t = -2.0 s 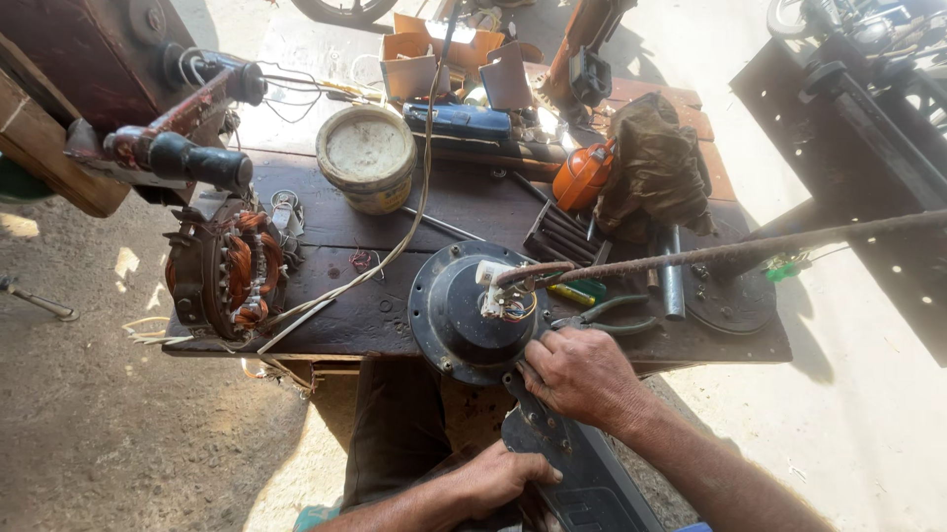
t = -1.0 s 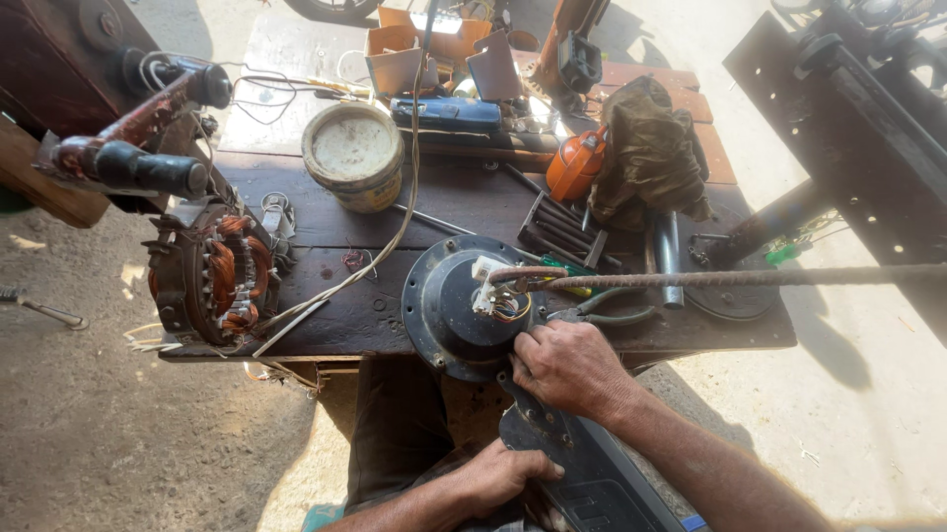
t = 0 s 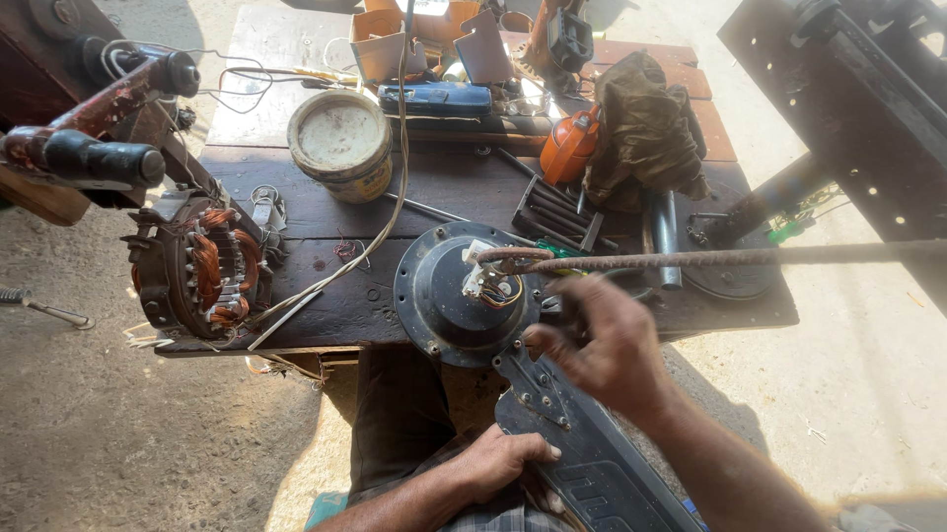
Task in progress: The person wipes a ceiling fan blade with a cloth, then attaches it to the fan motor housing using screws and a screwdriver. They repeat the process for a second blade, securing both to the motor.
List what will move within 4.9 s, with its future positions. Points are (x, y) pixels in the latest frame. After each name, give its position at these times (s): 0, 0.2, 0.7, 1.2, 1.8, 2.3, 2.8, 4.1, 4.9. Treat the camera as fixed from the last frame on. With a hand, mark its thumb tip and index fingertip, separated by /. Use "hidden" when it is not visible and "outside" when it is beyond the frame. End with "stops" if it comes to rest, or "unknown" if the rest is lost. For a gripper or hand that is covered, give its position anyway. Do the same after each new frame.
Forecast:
dark grey fan blade: (599, 461) (602, 463) (600, 462) (604, 481) (622, 496) (621, 495) stops
hooked rebar rod: (732, 256) (726, 245) (703, 214) (622, 158) (518, 175) stops
right hand: (530, 337)/(554, 301) (574, 282)/(589, 265) (593, 229)/(595, 236) (588, 190)/(583, 206) (723, 267)/(719, 253) (714, 272)/(704, 261) (704, 272)/(703, 262) (718, 275)/(719, 272) (706, 292)/(708, 286)

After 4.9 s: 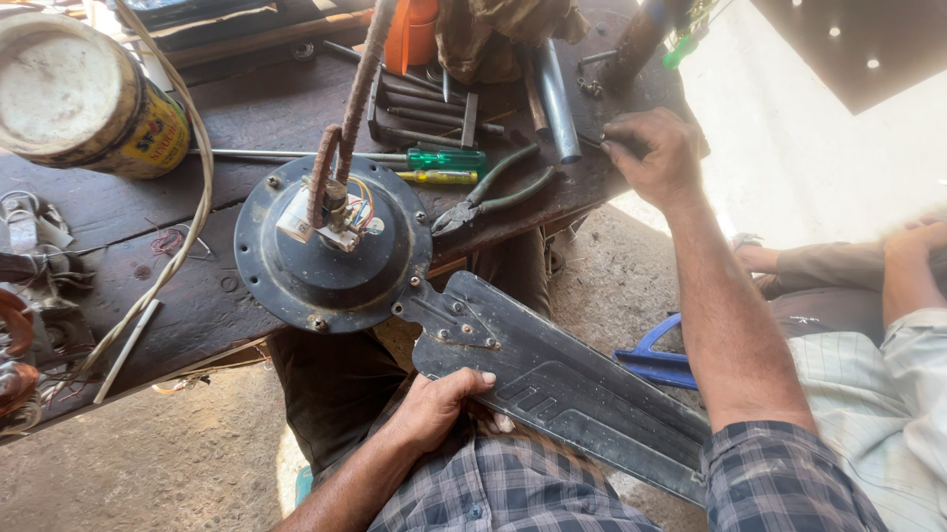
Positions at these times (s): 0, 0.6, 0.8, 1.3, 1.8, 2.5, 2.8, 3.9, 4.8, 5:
dark grey fan blade: (565, 392) (529, 363) (529, 359) (566, 378) (562, 379) (539, 399) (528, 386) (495, 432) stops
small metal screw with washer: hidden hidden hidden hidden (510, 272) (480, 328) (496, 314) (441, 359) (458, 364) (463, 364)
left hand: (483, 376)/(497, 365) (485, 365)/(502, 369) (486, 363)/(502, 374) (487, 365)/(501, 359) (490, 342)/(506, 334) (491, 347)/(500, 326) (478, 340)/(476, 321) (442, 368)/(457, 358) (453, 369)/(467, 361) (455, 370)/(467, 363)
right hand: (610, 141)/(609, 134) (600, 136)/(598, 124) (598, 136)/(602, 125) (621, 117)/(622, 104) (524, 269)/(520, 254) (495, 330)/(488, 320) (508, 324)/(501, 308) (443, 378)/(437, 364) (466, 379)/(462, 364) (467, 379)/(471, 362)

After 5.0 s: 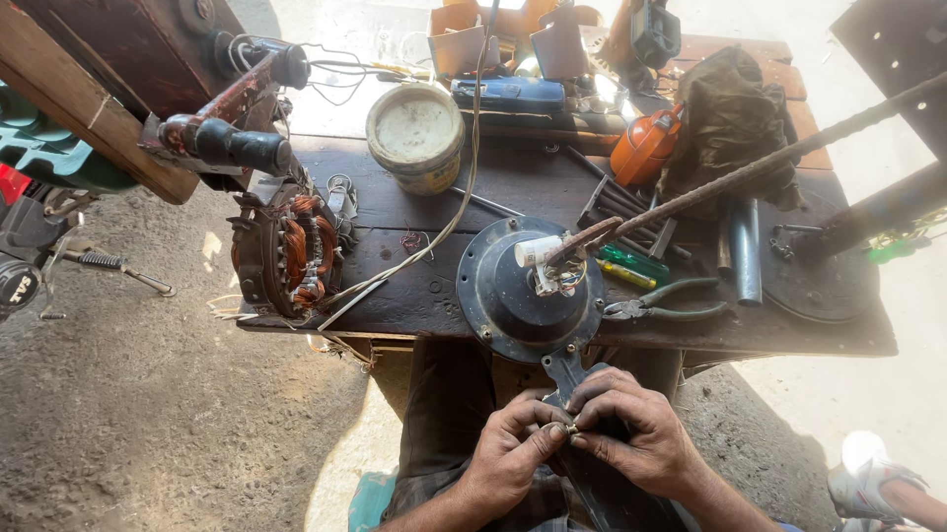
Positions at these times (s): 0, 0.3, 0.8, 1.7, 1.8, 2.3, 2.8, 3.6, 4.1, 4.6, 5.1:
dark grey fan blade: (610, 495) (610, 495) (610, 495) (610, 495) (610, 495) (612, 482) (619, 482) (627, 484) (628, 484) (626, 481) (646, 489)
small metal screw with washer: (571, 429) (570, 426) (548, 424) (559, 420) (578, 410) (591, 411) (591, 394) (572, 373) (570, 373) (570, 367) (555, 344)
left hand: (560, 430)/(569, 430) (558, 427)/(567, 426) (533, 423)/(548, 424) (545, 428)/(554, 421) (545, 428)/(544, 414) (575, 454)/(584, 422) (576, 458)/(586, 435) (580, 458)/(588, 437) (581, 459)/(587, 437) (580, 456)/(587, 431) (592, 447)/(602, 426)
right hand: (573, 443)/(583, 429) (571, 444)/(584, 427) (551, 442)/(569, 428) (563, 430)/(567, 413) (576, 428)/(580, 409) (594, 425)/(593, 410) (590, 411)/(593, 396) (573, 386)/(576, 370) (570, 384)/(575, 369) (572, 380)/(575, 364) (560, 355)/(563, 338)

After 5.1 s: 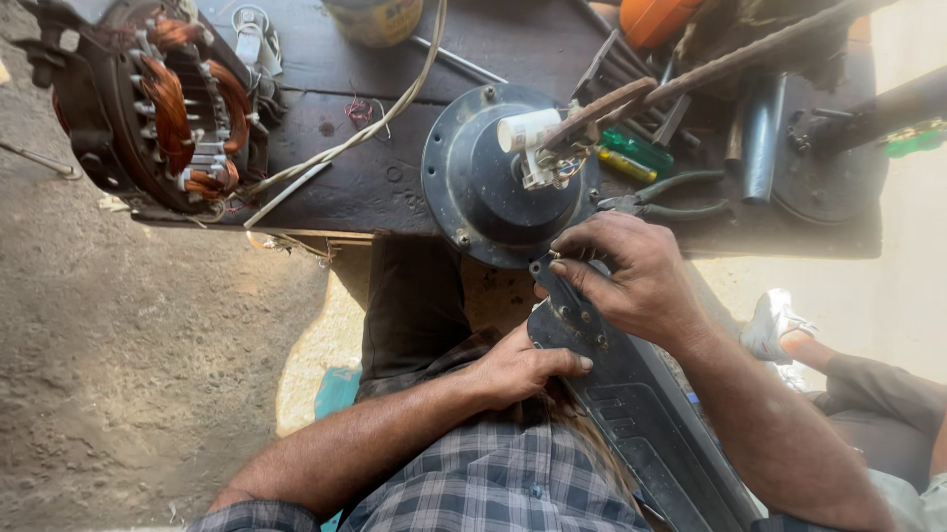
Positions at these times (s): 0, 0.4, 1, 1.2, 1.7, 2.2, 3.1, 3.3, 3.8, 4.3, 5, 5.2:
dark grey fan blade: (639, 409) (636, 410) (651, 411) (653, 414) (652, 398) (652, 403) (650, 452) (643, 395) (648, 397) (651, 454) stops
small metal screw with washer: (553, 256) (536, 266) (559, 262) (552, 263) hidden hidden hidden (540, 267) stops
left hand: (583, 362)/(594, 340) (579, 357)/(592, 333) (588, 355)/(593, 337) (587, 358)/(597, 341) (603, 360)/(615, 345) (600, 362)/(611, 350) (585, 358)/(596, 339) (577, 359)/(588, 345) (567, 365)/(582, 351) (559, 363)/(569, 339) stops
right hand: (558, 269)/(563, 249) (546, 272)/(548, 254) (569, 270)/(567, 251) (562, 273)/(563, 256) (566, 280)/(561, 265) (571, 287)/(568, 271) (527, 358)/(530, 334) (425, 500)/(380, 465) (466, 417)/(449, 387) (546, 297)/(548, 276) (549, 284)/(543, 264) (545, 282)/(550, 268)

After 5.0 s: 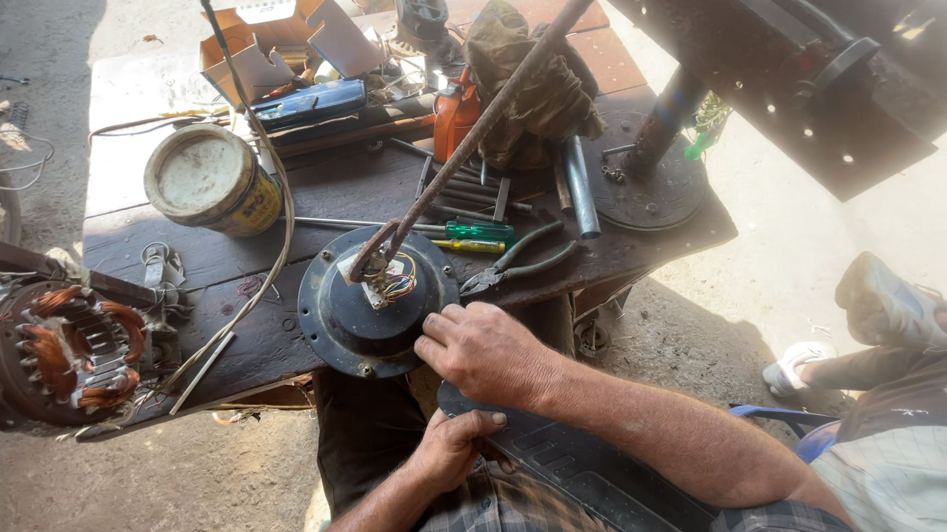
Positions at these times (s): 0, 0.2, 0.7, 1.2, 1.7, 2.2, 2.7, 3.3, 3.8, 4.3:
dark grey fan blade: (592, 473) (590, 471) (596, 474) (597, 466) (600, 463) (598, 466) (577, 438) (579, 437) (584, 434) (560, 406)
long green-handled screwdriver: (479, 231) (479, 231) (479, 231) (479, 231) (479, 231) (479, 231) (479, 231) (471, 234) (549, 259) (671, 299)
left hand: (494, 417)/(506, 400) (494, 418)/(504, 400) (494, 416)/(503, 400) (497, 413)/(501, 392) (498, 414)/(501, 392) (502, 417)/(506, 392) (499, 411)/(508, 399) (489, 406)/(500, 400) (499, 395)/(510, 385) (509, 384)/(522, 373)
right hand: (436, 356)/(426, 343) (432, 356)/(435, 343) (426, 355)/(434, 343) (436, 354)/(438, 339) (435, 348)/(439, 339) (435, 351)/(439, 340) (491, 237)/(485, 219) (485, 246)/(489, 217) (543, 279)/(557, 245) (790, 307)/(736, 323)

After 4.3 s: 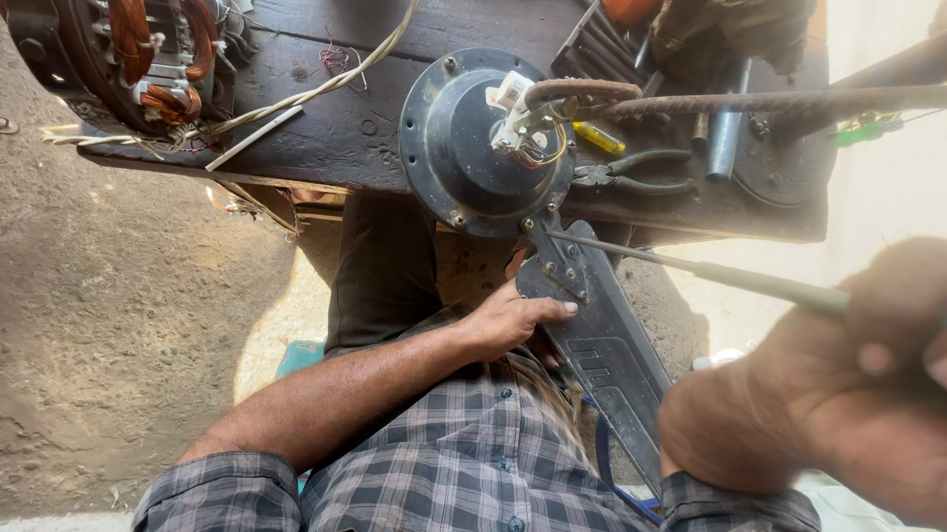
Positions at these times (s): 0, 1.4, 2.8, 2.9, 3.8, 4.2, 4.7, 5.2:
long green-handled screwdriver: (880, 310) (878, 224) hidden hidden (929, 221) (921, 225) outside hidden

